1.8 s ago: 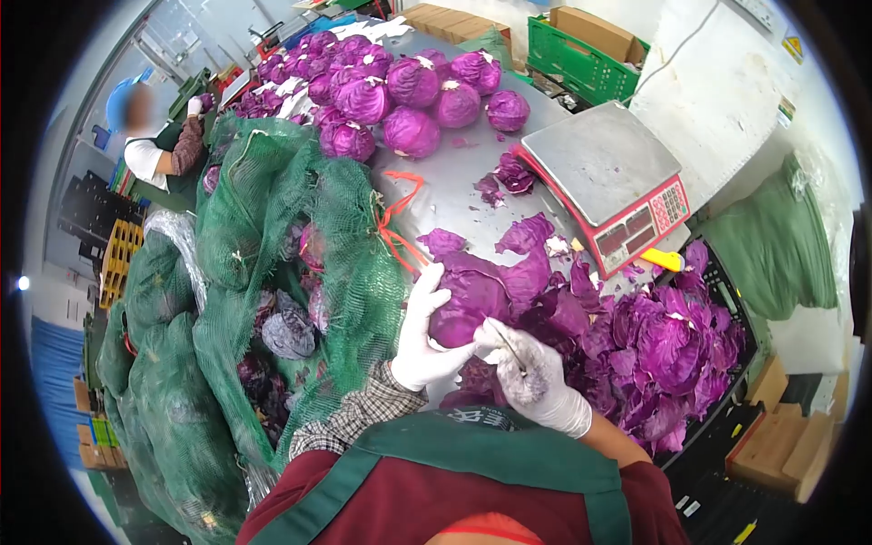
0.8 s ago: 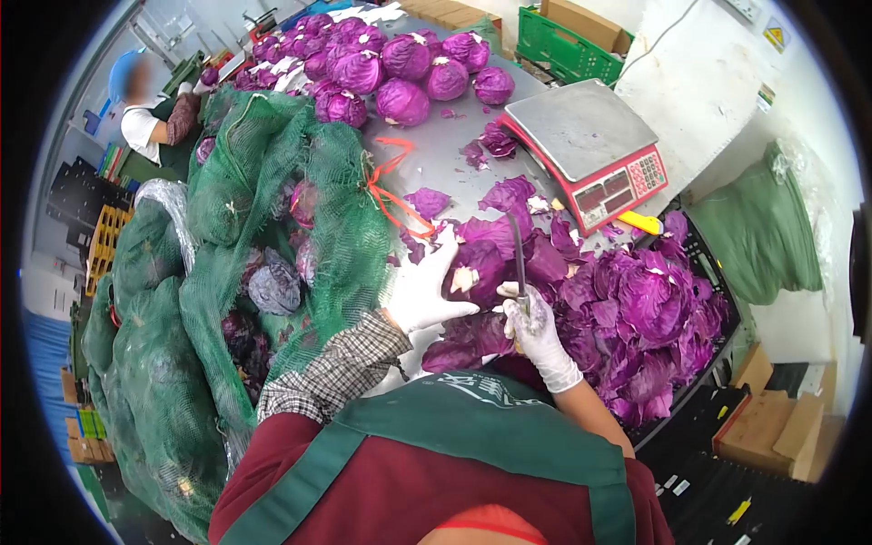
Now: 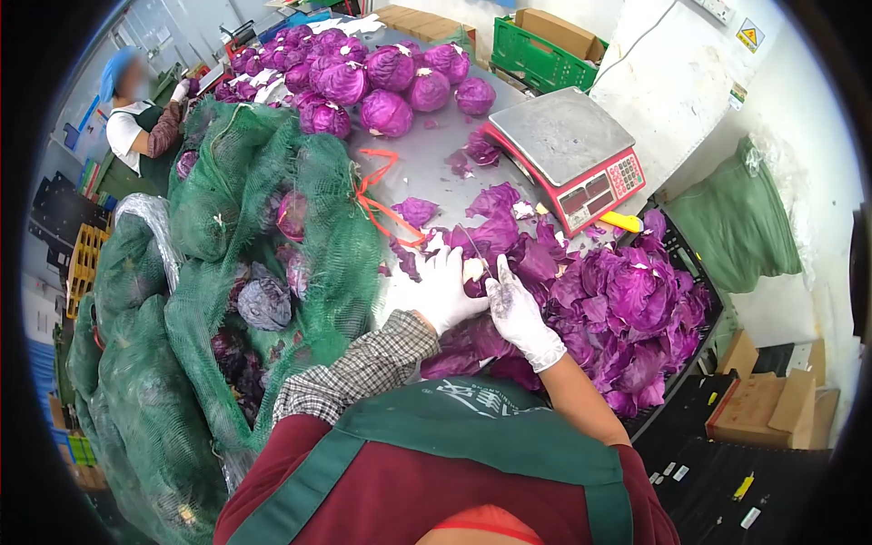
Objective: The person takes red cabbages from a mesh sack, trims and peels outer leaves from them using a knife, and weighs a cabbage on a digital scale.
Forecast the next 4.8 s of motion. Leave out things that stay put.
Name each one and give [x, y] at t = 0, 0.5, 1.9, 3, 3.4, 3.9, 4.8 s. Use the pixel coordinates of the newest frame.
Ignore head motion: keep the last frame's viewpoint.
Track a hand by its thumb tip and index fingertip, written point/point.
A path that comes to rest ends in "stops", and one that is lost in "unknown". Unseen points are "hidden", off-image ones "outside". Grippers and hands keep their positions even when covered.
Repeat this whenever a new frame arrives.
curved knife: [489, 272] [482, 239] [610, 200] [575, 236] [565, 225] [608, 221] [609, 245]
bright red cabbage: [467, 272] [472, 262] [472, 311] [515, 274] [496, 249] [506, 192] [572, 129]
left hand: [491, 302]/[455, 247] [496, 279]/[464, 243] [427, 297]/[443, 272] [483, 259]/[519, 259] [468, 227]/[506, 229] [502, 174]/[538, 182] [577, 133]/[572, 93]
right hand: [488, 286]/[502, 256] [490, 246]/[493, 245] [600, 233]/[604, 224] [567, 250]/[548, 233] [555, 238]/[547, 243] [590, 235]/[584, 230] [595, 252]/[587, 241]

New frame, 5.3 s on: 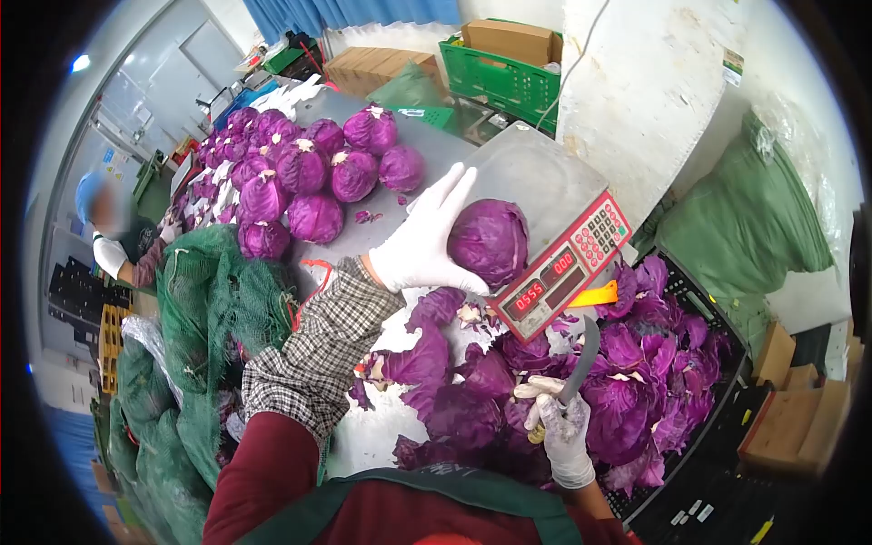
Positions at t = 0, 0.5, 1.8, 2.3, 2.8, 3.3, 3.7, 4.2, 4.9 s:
curved knife: [571, 384] [535, 373] [388, 488] [275, 461] [298, 446] [424, 430] [429, 456] [433, 415] [402, 439]
bright red cabbage: [486, 243] [362, 220] [342, 233] stops
dark red cabbage: [247, 423] [247, 423] hidden [248, 428] [251, 440] [379, 459] [391, 434] [393, 419] [393, 446]
left hand: [482, 299]/[478, 178] [378, 232]/[337, 205] [211, 390]/[199, 380] [241, 434]/[223, 426] [210, 457]/[231, 435] [394, 492]/[343, 438] [402, 470]/[355, 410] [399, 445]/[363, 407] [324, 458]/[300, 430]
right hand: [543, 399]/[537, 380] [506, 388]/[500, 374] [387, 514]/[387, 499] [282, 482]/[284, 475] [308, 476]/[300, 450] [414, 441]/[420, 441] [429, 469]/[436, 452] [437, 422]/[442, 417] [390, 454]/[395, 435]

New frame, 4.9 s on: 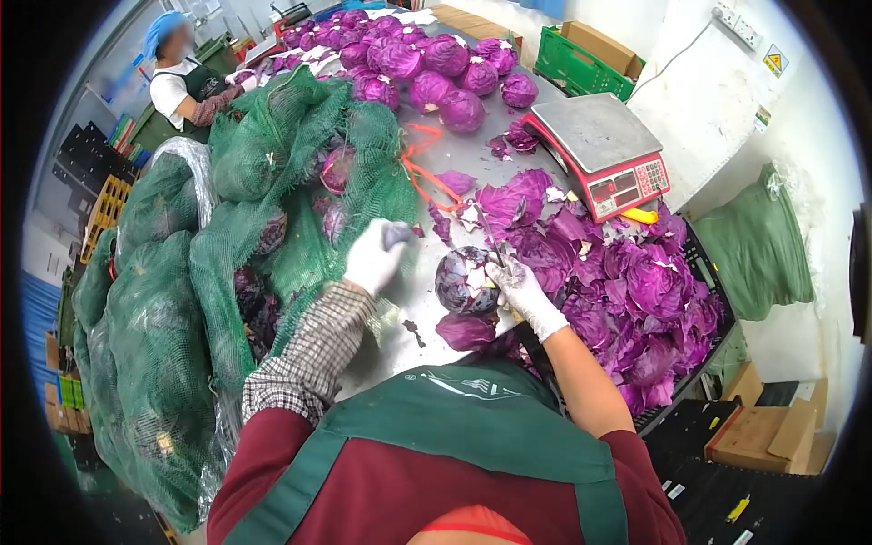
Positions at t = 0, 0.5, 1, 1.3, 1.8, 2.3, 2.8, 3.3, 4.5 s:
curved knife: [497, 259] [490, 268] [499, 243] [572, 214] [474, 257] [555, 189] [469, 256] [470, 240] [472, 238]
dark red cabbage: [469, 281] [465, 280] [458, 287] [439, 287] [455, 273] [424, 291] [440, 269] [440, 268] [445, 241]
dark cupped cabbage leaf: hidden hidden hidden hidden hidden [515, 203] [525, 183] stops
left hand: [410, 262]/[394, 228] [477, 314]/[460, 247] [447, 325]/[433, 256] [452, 324]/[439, 256] [472, 304]/[441, 239] [431, 319]/[418, 260] [454, 299]/[418, 233] [459, 295]/[424, 237] [449, 260]/[428, 217]
right hand: [485, 268]/[485, 260] [489, 285]/[501, 260] [496, 255]/[495, 255] [549, 225]/[555, 219] [479, 278]/[483, 255] [532, 204]/[537, 205] [472, 275]/[477, 258] [471, 252]/[470, 246] [463, 259]/[474, 240]

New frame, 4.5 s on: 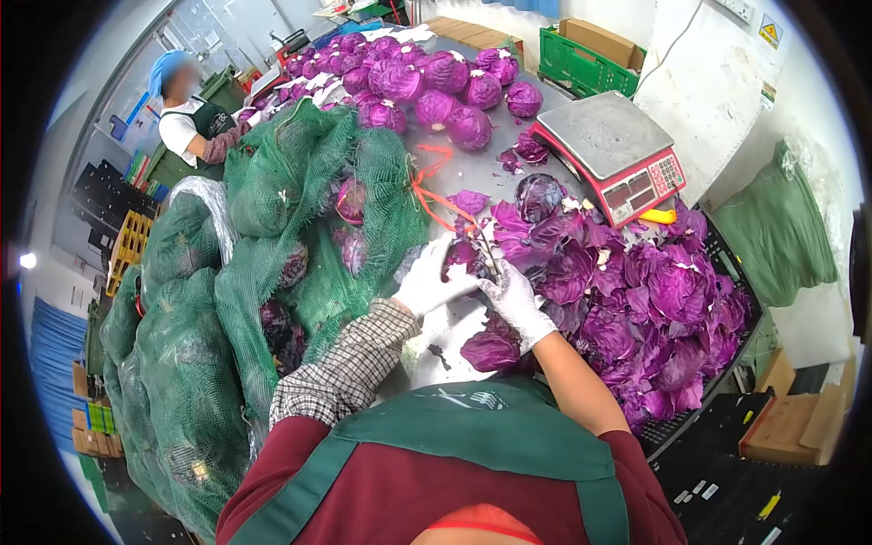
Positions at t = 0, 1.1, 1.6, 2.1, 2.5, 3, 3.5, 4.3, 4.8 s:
curved knife: [489, 259] [479, 259] [568, 252] [489, 272] [483, 279] [572, 279] [520, 260] [510, 271] [513, 271]
dark red cabbage: [462, 264] [452, 280] [424, 261] [446, 284] [456, 286] [433, 256] [484, 291] [487, 286] [488, 281]
left hand: [467, 284]/[444, 242] [414, 258]/[458, 253] [379, 255]/[434, 243] [399, 260]/[441, 248] [422, 261]/[450, 250] [385, 245]/[443, 235] [476, 308]/[472, 298] [504, 315]/[478, 238] [517, 300]/[477, 236]
right hand: [482, 282]/[491, 261] [478, 295]/[477, 269] [552, 291]/[553, 279] [480, 305]/[477, 264] [489, 307]/[493, 286] [558, 311]/[564, 299] [503, 271]/[503, 270] [513, 288]/[517, 270] [516, 287]/[525, 266]

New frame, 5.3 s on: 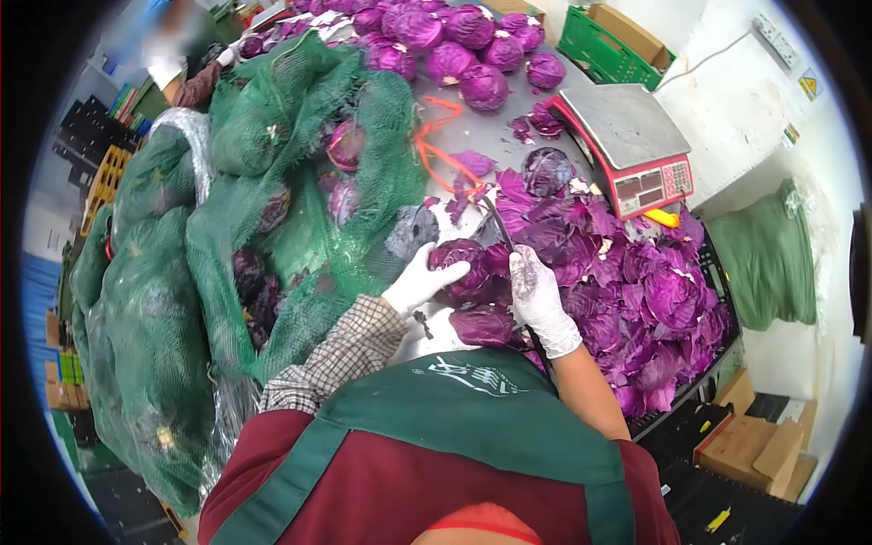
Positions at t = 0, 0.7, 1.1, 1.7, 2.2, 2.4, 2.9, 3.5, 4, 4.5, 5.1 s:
curved knife: [508, 243] [659, 297] [642, 287] [650, 220] [620, 239] [659, 242] [618, 266] [659, 223] [674, 264] [662, 242] [654, 224]
dark red cabbage: [461, 271] [570, 252] [598, 246] [560, 218] [554, 239] [551, 251] hidden hidden [634, 116] [649, 108] [594, 76]
left hand: [470, 272]/[444, 247] [560, 236]/[562, 212] [597, 207]/[595, 207] [550, 173]/[581, 189] [539, 177]/[577, 198] [553, 193]/[596, 223] unknown
right hand: [516, 257]/[516, 251] [649, 306]/[677, 276] [635, 293]/[647, 287] [623, 245]/[634, 221] [620, 253]/[630, 234] [647, 231]/[654, 221] [605, 294]/[616, 247] [652, 235]/[657, 224] [660, 263]/[656, 255] [651, 244]/[644, 233] [642, 223]/[632, 221]

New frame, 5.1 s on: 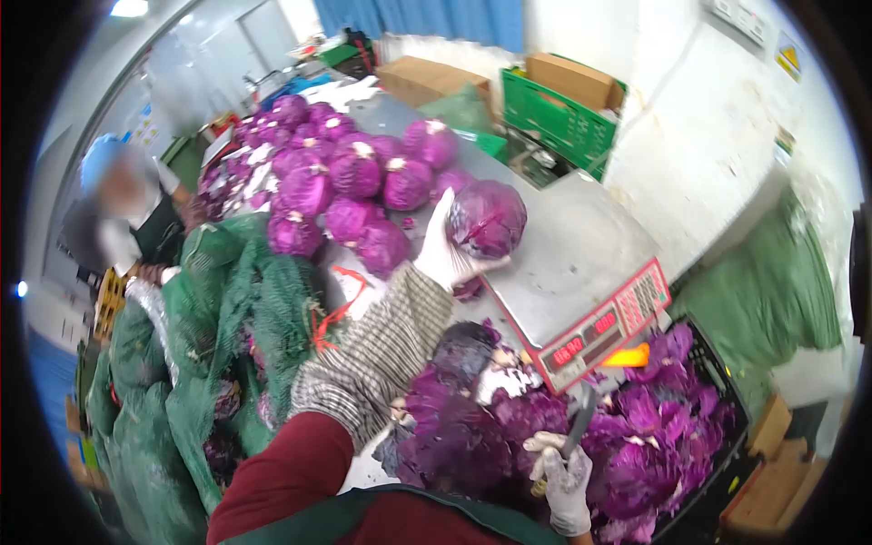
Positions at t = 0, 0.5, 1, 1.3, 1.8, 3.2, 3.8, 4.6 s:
curved knife: [571, 439] [544, 420] [493, 464] [383, 544] outside [425, 502] [426, 513] [416, 485]
dark red cabbage: [486, 219] [321, 264] [342, 282] stops
red cabbage with pale outer leaves: [269, 403] [269, 403] [269, 403] [269, 403] [291, 399] [395, 491] [389, 497] [388, 499]
left hand: [455, 196]/[489, 202] [316, 252]/[301, 256] [295, 323]/[281, 308] [223, 437]/[220, 434] [304, 421]/[268, 377] [395, 519]/[363, 464] [394, 523]/[373, 481] [398, 523]/[353, 467]
right hand: [547, 447]/[540, 436] [523, 427]/[517, 417] [466, 476]/[466, 455] outside/[372, 531] outside [411, 516]/[411, 494] [426, 530]/[434, 518] [415, 496]/[419, 476]

